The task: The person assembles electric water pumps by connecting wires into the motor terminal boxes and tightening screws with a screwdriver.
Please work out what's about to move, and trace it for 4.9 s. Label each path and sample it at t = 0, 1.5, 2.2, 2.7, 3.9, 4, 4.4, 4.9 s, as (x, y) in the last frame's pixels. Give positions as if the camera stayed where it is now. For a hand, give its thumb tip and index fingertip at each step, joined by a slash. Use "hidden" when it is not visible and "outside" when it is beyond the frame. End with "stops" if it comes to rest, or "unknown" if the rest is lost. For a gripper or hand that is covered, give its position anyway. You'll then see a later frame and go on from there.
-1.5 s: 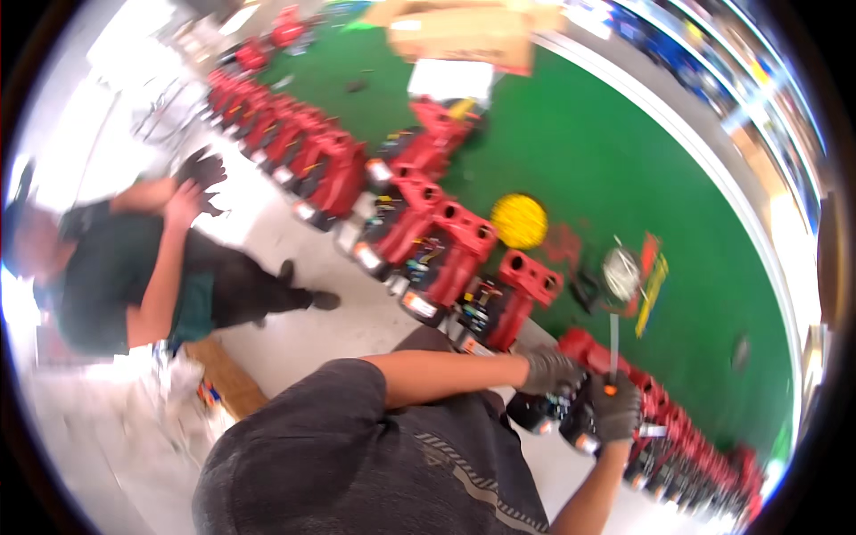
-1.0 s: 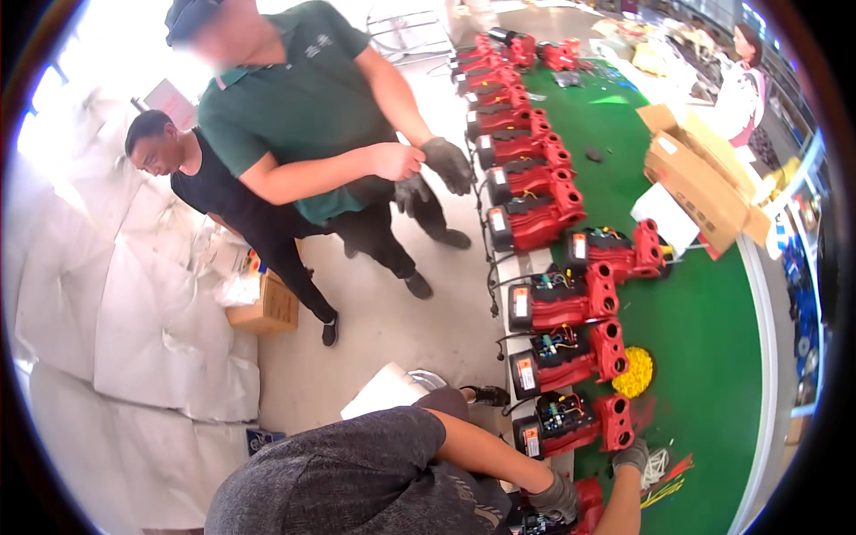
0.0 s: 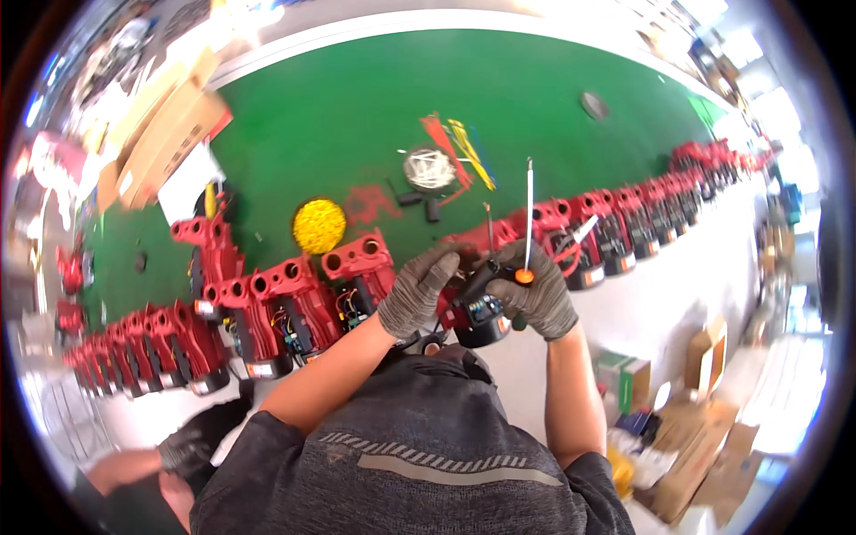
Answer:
screwdriver with orange and dark green handle: (527, 254) (501, 302) (507, 299) (528, 334) (600, 443) (603, 449) (658, 413) (670, 413)
black cylindrical capacitor with wire leads: (477, 282) hidden hidden (497, 339) hidden hidden hidden hidden
left hand: (455, 257)/(473, 251) (462, 328)/(467, 316) (481, 316)/(476, 314) (500, 326)/(494, 325) (532, 326)/(538, 329) (524, 315)/(521, 320) (504, 284)/(501, 294) (562, 314)/(559, 323)
right hand: (490, 290)/(500, 260) (485, 325)/(480, 310) (493, 326)/(490, 316) (517, 354)/(517, 343) (581, 403)/(577, 402) (620, 437)/(616, 431) (666, 408)/(665, 406) (676, 408)/(672, 410)

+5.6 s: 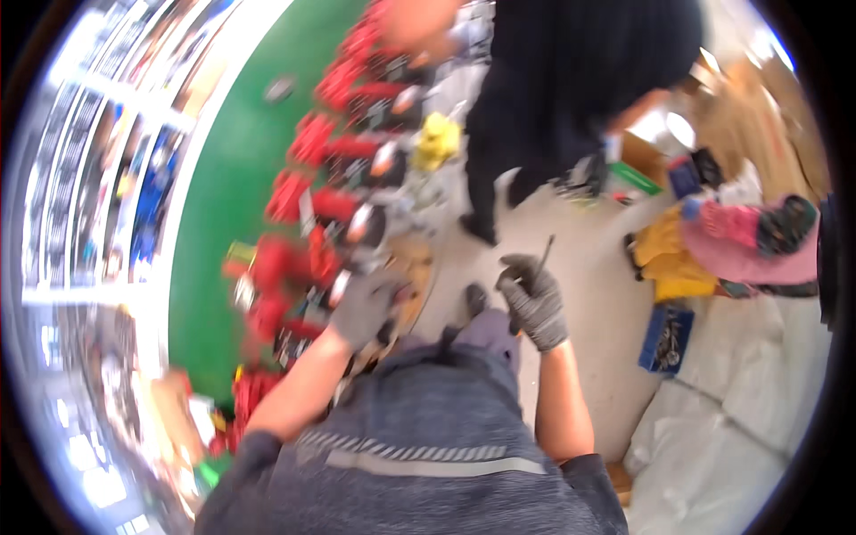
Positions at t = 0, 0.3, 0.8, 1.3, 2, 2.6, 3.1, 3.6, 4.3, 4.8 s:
screwdriver with orange and dark green handle: (536, 276) (435, 331) (384, 382) (370, 363) (352, 418) (334, 399) (299, 340) (319, 344) (316, 348) (309, 361)
black cylindrical capacitor with wire leads: (387, 328) (371, 369) (344, 411) (340, 411) hidden hidden (309, 427) hidden hidden hidden
left hand: (390, 289)/(398, 293) (374, 325)/(392, 326) (350, 374)/(359, 370) (341, 393)/(354, 361) (314, 421)/(298, 400) (304, 422)/(292, 405) (293, 402)/(280, 379) (298, 378)/(288, 361) (309, 362)/(303, 345) (310, 363)/(311, 353)
right hand: (505, 279)/(503, 262) (399, 336)/(405, 302) (353, 373)/(363, 370) (336, 354)/(348, 351) (342, 427)/(349, 418) (321, 410)/(330, 407) (297, 349)/(298, 334) (310, 355)/(317, 349) (310, 360)/(312, 356) (306, 374)/(303, 354)

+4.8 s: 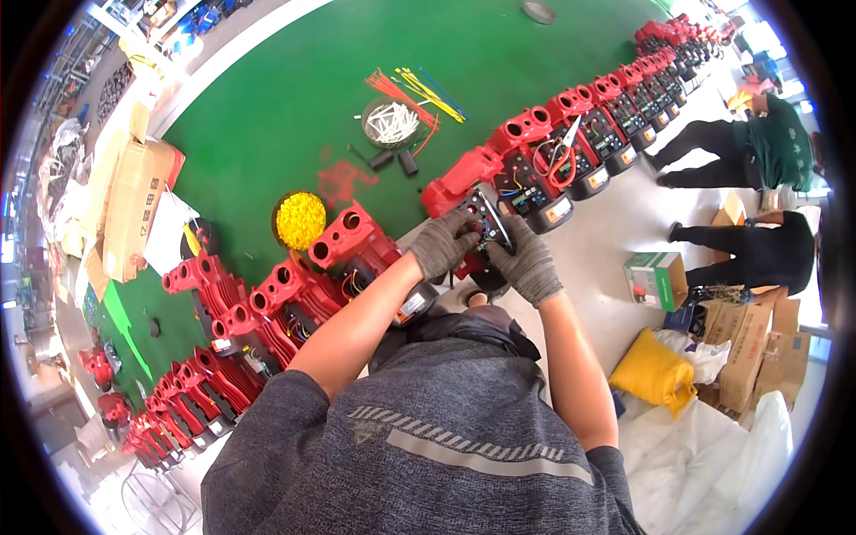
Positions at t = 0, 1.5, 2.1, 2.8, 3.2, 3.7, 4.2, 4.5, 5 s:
screwdriver with orange and dark green handle: (506, 235) (495, 235) (495, 233) (502, 229) (488, 248) (496, 252) (504, 253) (494, 254) (495, 242)
right hand: (492, 245)/(494, 224) (489, 235)/(493, 230) (489, 231)/(493, 228) (493, 233)/(491, 218) (487, 247)/(485, 232) (492, 241)/(492, 225) (487, 228)/(483, 246) (489, 247)/(481, 218) (485, 245)/(483, 236)

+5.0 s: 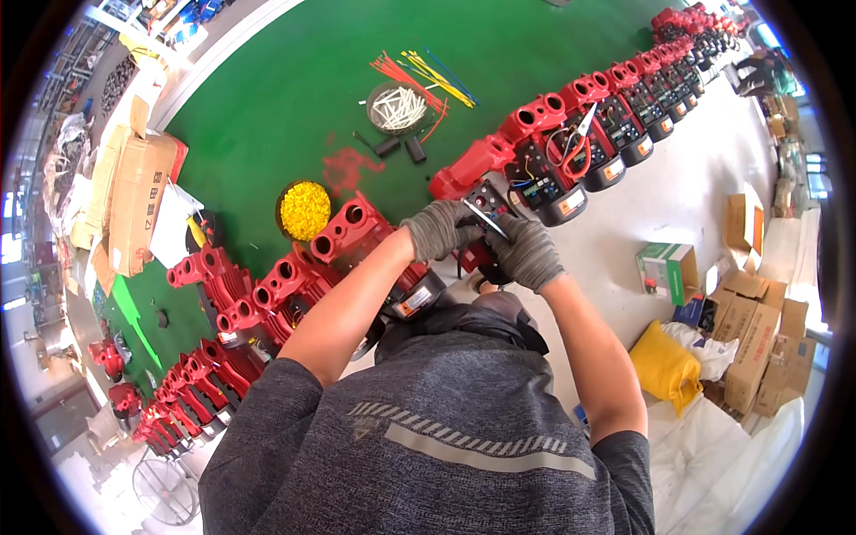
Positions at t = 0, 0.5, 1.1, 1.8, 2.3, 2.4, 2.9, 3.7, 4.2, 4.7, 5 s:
screwdriver with orange and dark green handle: (504, 234) (518, 239) (512, 227) (535, 297) (573, 275) (579, 269) (554, 250) (534, 240) (527, 242) stops
right hand: (493, 237)/(492, 228) (493, 230)/(490, 232) (491, 223)/(491, 226) (523, 321)/(520, 295) (593, 302)/(612, 281) (599, 286)/(623, 268) (567, 248)/(589, 234) (545, 252)/(547, 222) (540, 251)/(545, 221) (528, 237)/(528, 210) (546, 250)/(551, 222)

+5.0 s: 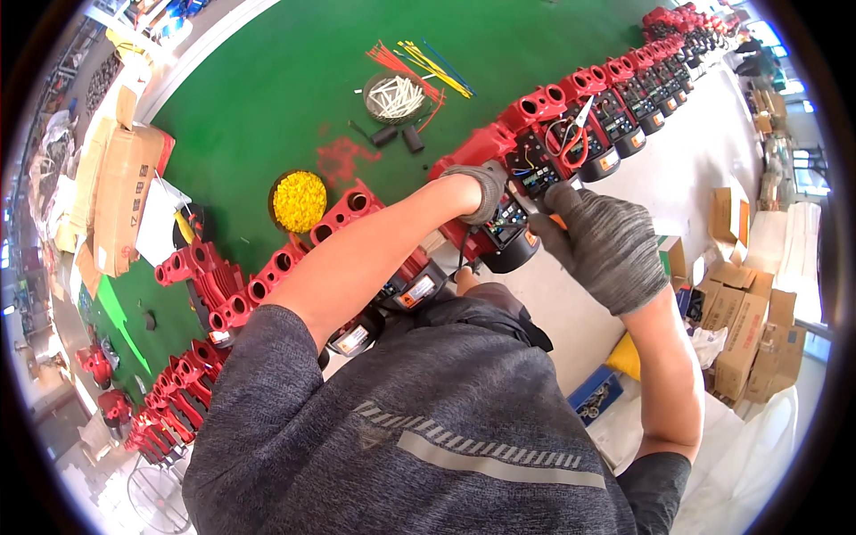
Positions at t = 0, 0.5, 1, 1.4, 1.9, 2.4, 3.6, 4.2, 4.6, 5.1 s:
left hand: (476, 209)/(473, 205) (479, 218)/(477, 212) (491, 218)/(486, 213) (478, 217)/(482, 209) stops
right hand: (557, 235)/(562, 207) (566, 252)/(571, 217) (546, 255)/(562, 221) (559, 248)/(564, 218) (557, 244)/(561, 220) (558, 242)/(554, 212) (557, 242)/(550, 208) (566, 242)/(545, 212) (549, 253)/(542, 211) (567, 243)/(561, 215)

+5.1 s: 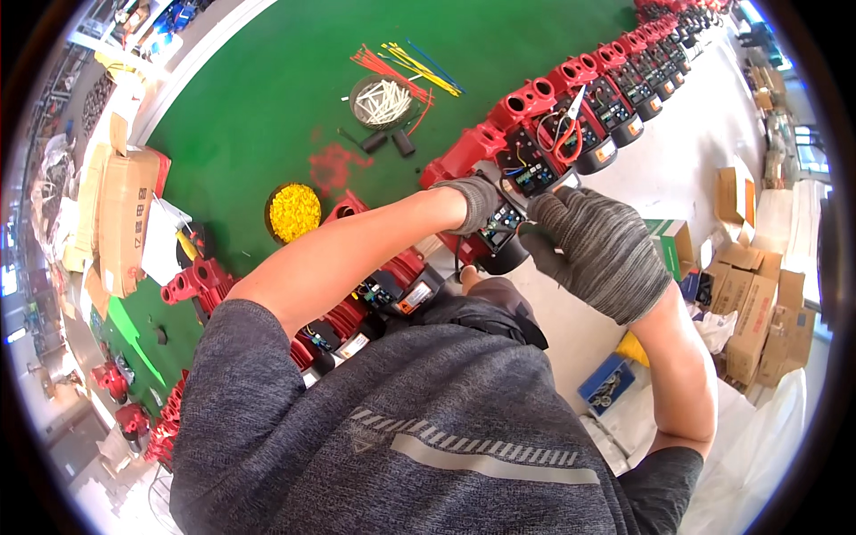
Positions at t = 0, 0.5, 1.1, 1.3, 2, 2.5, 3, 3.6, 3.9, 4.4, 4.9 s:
screwdriver with orange and dark green handle: (526, 230) (521, 232) (525, 230) (522, 231) (518, 233) (558, 230) (524, 257) (523, 264) (527, 264) (531, 262) (536, 260)
left hand: (477, 222)/(474, 218) (474, 221)/(475, 217) (475, 222)/(474, 218) (469, 221)/(468, 215) (476, 224)/(476, 218) (479, 219)/(481, 215) (479, 214)/(484, 203) (478, 206)/(481, 197) (479, 204)/(479, 196) (474, 202)/(477, 192) (474, 197)/(476, 189)
right hand: (556, 249)/(549, 220) (535, 246)/(537, 221) (550, 246)/(543, 217) (548, 246)/(538, 218) (542, 251)/(524, 221) (552, 231)/(553, 214) (487, 212)/(494, 207) (489, 201)/(484, 210) (492, 200)/(485, 208) (498, 210)/(481, 187) (489, 195)/(487, 211)

